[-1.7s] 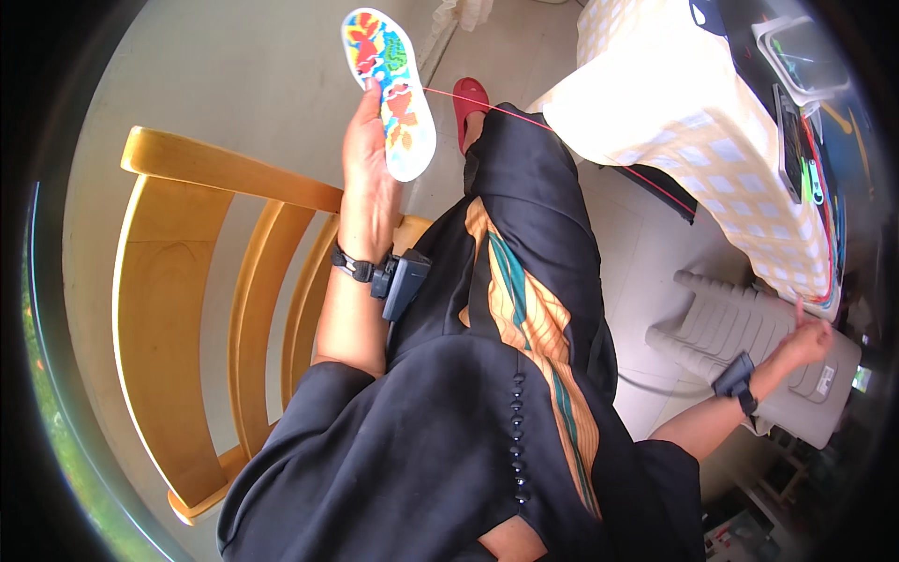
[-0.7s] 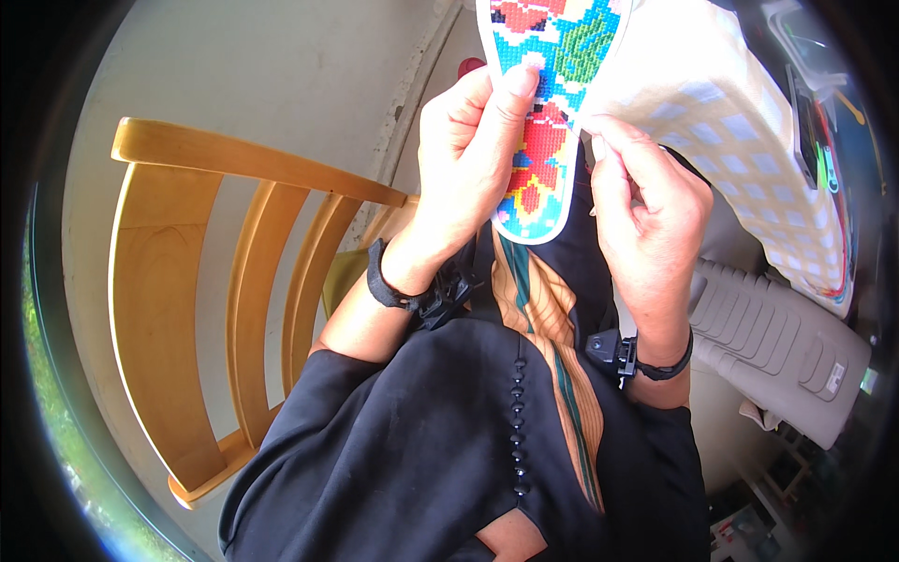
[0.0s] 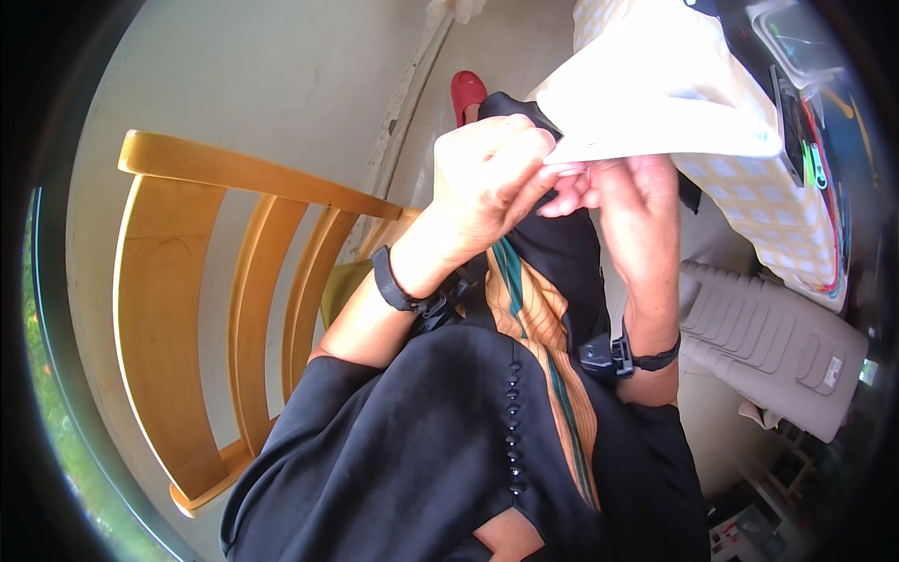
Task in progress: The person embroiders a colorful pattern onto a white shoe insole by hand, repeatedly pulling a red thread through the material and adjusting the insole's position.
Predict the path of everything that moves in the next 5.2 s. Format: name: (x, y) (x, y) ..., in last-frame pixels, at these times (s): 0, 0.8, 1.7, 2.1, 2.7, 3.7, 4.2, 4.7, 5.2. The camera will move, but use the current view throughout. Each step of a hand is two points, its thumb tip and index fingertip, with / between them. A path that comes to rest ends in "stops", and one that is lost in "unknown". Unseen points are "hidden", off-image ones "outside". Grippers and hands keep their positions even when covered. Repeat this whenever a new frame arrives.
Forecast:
embroidered white insole: (632, 133) (539, 112) (478, 133) (494, 146) (538, 130) (541, 135) (442, 89) (499, 101) (478, 89)
red thread with needle: (577, 185) (610, 169) hidden hidden (561, 182) (613, 165) (632, 160) (615, 199) (621, 168)
left hand: (559, 157)/(554, 150) (508, 108)/(537, 115) (478, 116)/(532, 140) (486, 133)/(544, 145) (521, 102)/(555, 132) (533, 110)/(556, 127) (411, 71)/(442, 74) (484, 86)/(506, 83) (467, 78)/(480, 79)
right hand: (594, 142)/(583, 135) (707, 150)/(699, 139) (591, 143)/(577, 120) (558, 159)/(537, 136) (582, 167)/(564, 146) (566, 153)/(562, 137) (771, 219)/(761, 196) (748, 226)/(742, 214) (769, 249)/(765, 229)

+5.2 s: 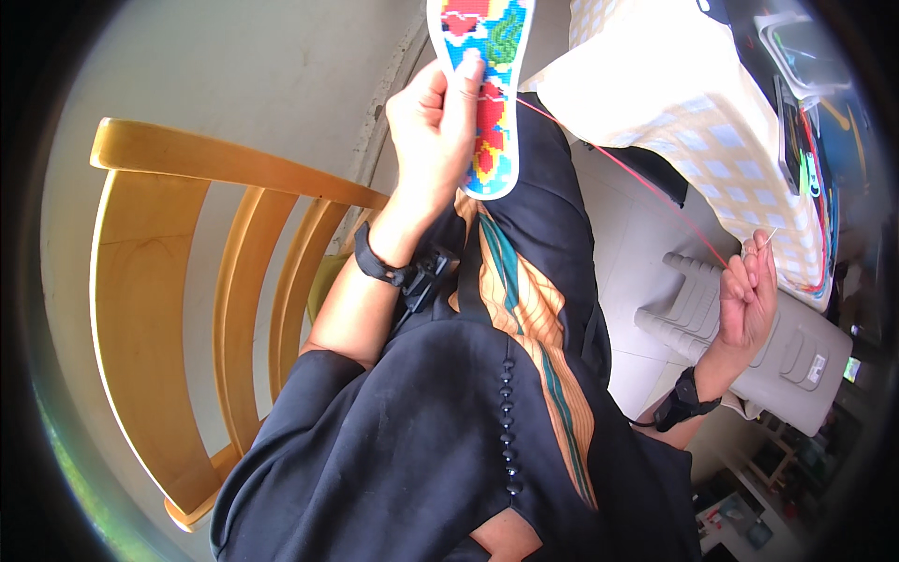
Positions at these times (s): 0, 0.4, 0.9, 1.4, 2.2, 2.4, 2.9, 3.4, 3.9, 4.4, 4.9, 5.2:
embroidered white insole: (486, 77) (351, 61) (511, 90) (536, 111) (637, 124) (660, 203) (629, 165) (441, 73) (453, 96) (499, 127) (507, 129) (509, 129)
red thread with needle: (621, 164) (597, 150) (654, 184) (622, 184) (562, 185) (579, 172) (606, 152) (622, 140) (588, 174) hidden hidden hidden
left hand: (477, 66)/(488, 67) (335, 39)/(366, 44) (482, 60)/(513, 53) (510, 72)/(541, 69) (570, 150)/(558, 129) (570, 196)/(571, 162) (570, 172)/(581, 162) (397, 35)/(443, 70) (471, 84)/(497, 93) (488, 119)/(564, 140) (491, 110)/(566, 137) (492, 108)/(565, 139)
right hand: (763, 253)/(761, 234) (787, 337)/(790, 332) (716, 177)/(721, 153) (598, 152)/(589, 116) (596, 163)/(587, 149) (612, 171)/(601, 165) (622, 185)/(597, 147) (785, 233)/(784, 224) (760, 194)/(758, 183) (576, 147)/(562, 115) (576, 146)/(556, 120) (582, 142)/(557, 119)

